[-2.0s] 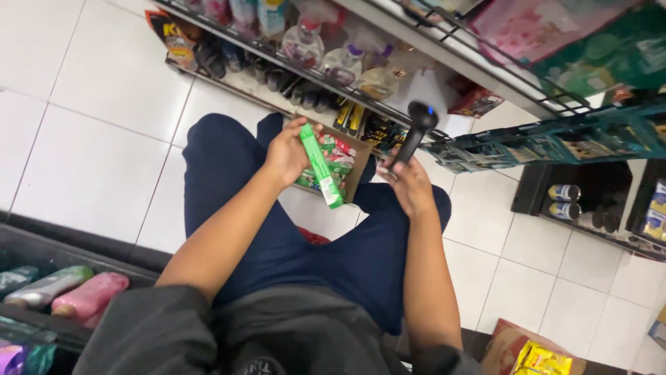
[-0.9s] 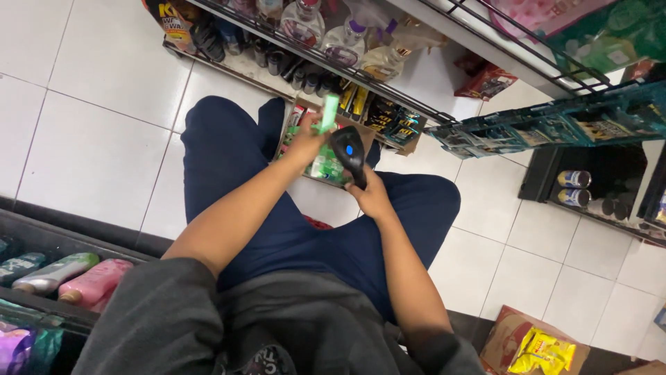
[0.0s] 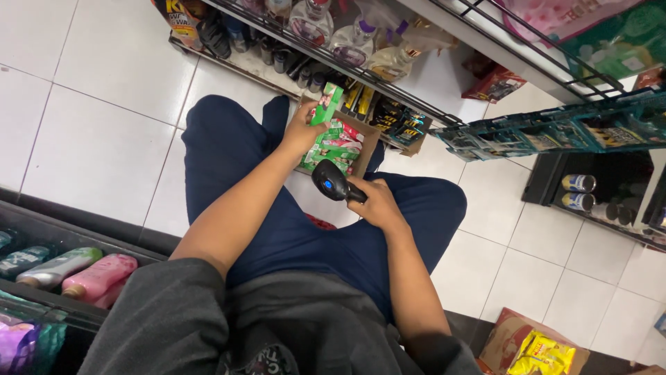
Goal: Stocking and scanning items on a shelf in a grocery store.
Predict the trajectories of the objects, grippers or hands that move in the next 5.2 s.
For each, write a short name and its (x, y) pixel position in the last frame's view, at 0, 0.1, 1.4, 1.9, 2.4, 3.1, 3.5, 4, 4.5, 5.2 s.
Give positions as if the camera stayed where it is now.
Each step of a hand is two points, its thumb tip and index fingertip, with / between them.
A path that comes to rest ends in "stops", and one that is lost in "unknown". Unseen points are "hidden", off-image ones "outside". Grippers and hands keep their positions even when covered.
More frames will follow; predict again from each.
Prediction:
black handheld barcode scanner: (336, 184) (336, 185) (445, 76) stops
green Closeup toothpaste box: (326, 106) (325, 106) (349, 140) (403, 152) outside outside outside outside outside hidden
left hand: (328, 126)/(321, 104) (328, 125)/(321, 105) (347, 134)/(353, 135) (399, 146)/(400, 142) (654, 178)/outside outside outside outside outside (357, 182)/(353, 180)
right hand: (350, 204)/(346, 181) (351, 205)/(346, 182) (379, 146)/(394, 123) (383, 210)/(395, 183) outside outside outside outside outside (357, 189)/(357, 184)

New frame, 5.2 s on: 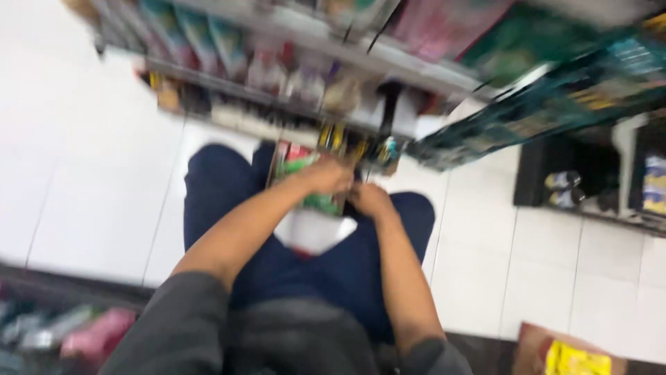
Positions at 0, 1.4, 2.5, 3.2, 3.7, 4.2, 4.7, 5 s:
black handheld barcode scanner: (389, 105) (389, 105) (396, 148) (338, 207) (339, 207) (338, 207) (398, 157) (409, 102)
green Closeup toothpaste box: hidden hidden (319, 156) (305, 160) (303, 160) (302, 161) (304, 165) (311, 166)
left hand: (347, 187)/(344, 186) (302, 200)/(300, 192) (301, 131)/(295, 105) (302, 123)/(312, 123) (299, 123)/(310, 122) (298, 124)/(309, 123) (297, 125)/(306, 130) (304, 125)/(309, 132)
right hand: (349, 195)/(348, 191) (340, 179)/(342, 180) (373, 188)/(396, 159) (350, 220)/(342, 197) (352, 220)/(342, 199) (350, 219)/(342, 199) (384, 174)/(394, 162) (407, 117)/(417, 103)

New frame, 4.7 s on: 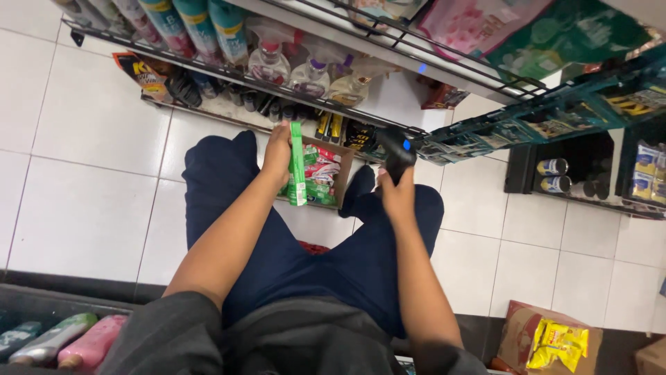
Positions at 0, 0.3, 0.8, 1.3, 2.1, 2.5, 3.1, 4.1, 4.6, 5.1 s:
black handheld barcode scanner: (396, 155) (406, 97) (407, 91) (399, 101) stops
green Closeup toothpaste box: (297, 164) (304, 164) (304, 164) (310, 169) (327, 146) (322, 153) (318, 151) (341, 160) (461, 148) outside
left hand: (288, 122)/(297, 126) (294, 121)/(300, 128) (296, 122)/(300, 135) (297, 122)/(295, 128) (328, 176)/(325, 148) (326, 155)/(325, 148) (319, 146)/(324, 141) (339, 180)/(347, 164) (387, 234)/(420, 176) outside
right hand: (380, 172)/(390, 159) (402, 111)/(412, 97) (388, 115)/(416, 94) (318, 201)/(317, 188) (336, 180)/(330, 170) (322, 199)/(331, 179) (322, 196)/(332, 178) (341, 207)/(343, 176) (435, 234)/(458, 196) outside

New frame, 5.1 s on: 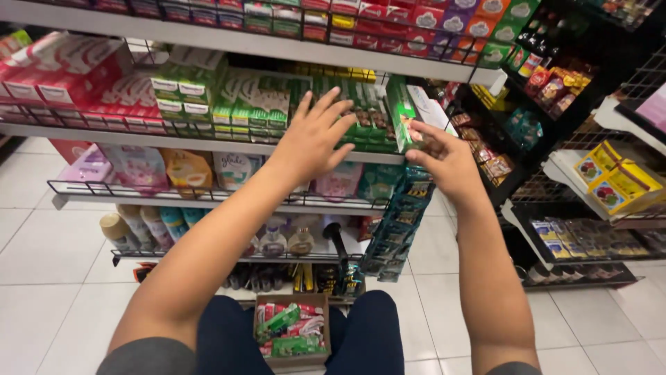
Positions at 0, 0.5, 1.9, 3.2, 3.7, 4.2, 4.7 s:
green Closeup toothpaste box: (402, 115) (393, 116) (385, 111) hidden hidden hidden hidden
left hand: (350, 148)/(352, 119) (364, 163)/(377, 119) (362, 166)/(372, 121) (312, 349)/(297, 349) (288, 343)/(289, 338) (296, 352)/(293, 342) (294, 351)/(292, 342)
right hand: (408, 156)/(412, 122) (403, 140)/(399, 120) (394, 133)/(392, 125) (338, 341)/(340, 342) (326, 336)/(332, 338) stops

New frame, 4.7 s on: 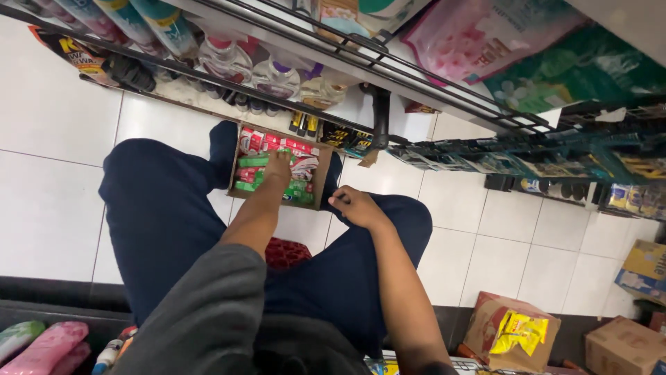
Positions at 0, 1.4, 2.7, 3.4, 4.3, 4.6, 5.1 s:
black handheld barcode scanner: (380, 114) (404, 106) (355, 205) (360, 204) (399, 97) (399, 119) (399, 119)
green Closeup toothpaste box: (265, 159) (322, 175) (319, 162) (320, 164) (333, 179) (331, 185) (527, 249)
left hand: (285, 176)/(283, 165) (318, 163)/(339, 169) (317, 174)/(308, 159) (318, 175)/(309, 160) (325, 187)/(334, 177) (318, 188)/(331, 179) (468, 274)/(527, 296)
right hand: (330, 201)/(335, 199) (400, 125)/(421, 112) (354, 214)/(360, 196) (358, 212)/(367, 187) (389, 103)/(404, 97) (351, 195)/(355, 177) (442, 301)/(477, 288)

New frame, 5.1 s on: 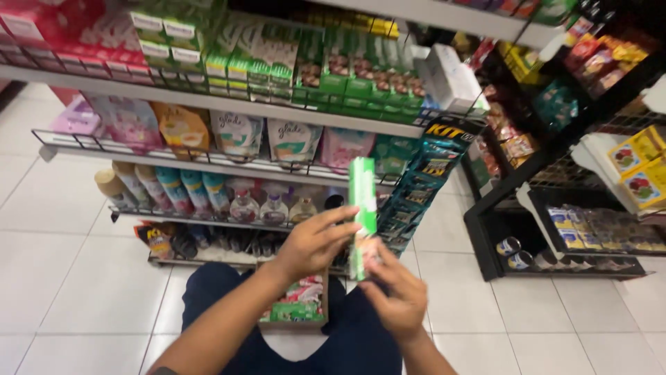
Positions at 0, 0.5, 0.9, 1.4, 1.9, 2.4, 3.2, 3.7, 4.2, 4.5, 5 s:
green Closeup toothpaste box: (362, 217) (398, 83) (390, 70) (388, 69) (388, 64) (387, 64) (385, 66) (387, 71) hidden hidden hidden
left hand: (343, 238)/(354, 224) (376, 113)/(372, 59) (374, 124)/(367, 73) (372, 125)/(365, 72) (374, 125)/(365, 71) (373, 125)/(368, 71) (370, 126)/(365, 72) (369, 143)/(364, 94) (275, 299)/(284, 284) (274, 315)/(279, 305) (281, 308)/(279, 294)
right hand: (361, 283)/(369, 261) (399, 113)/(406, 88) (384, 100)/(388, 75) (387, 99)/(390, 77) (415, 111)/(405, 69) (411, 113)/(395, 75) (408, 114)/(394, 77) (414, 149)/(407, 134) (321, 319)/(318, 308) (318, 331)/(319, 327) (305, 340)/(307, 333)

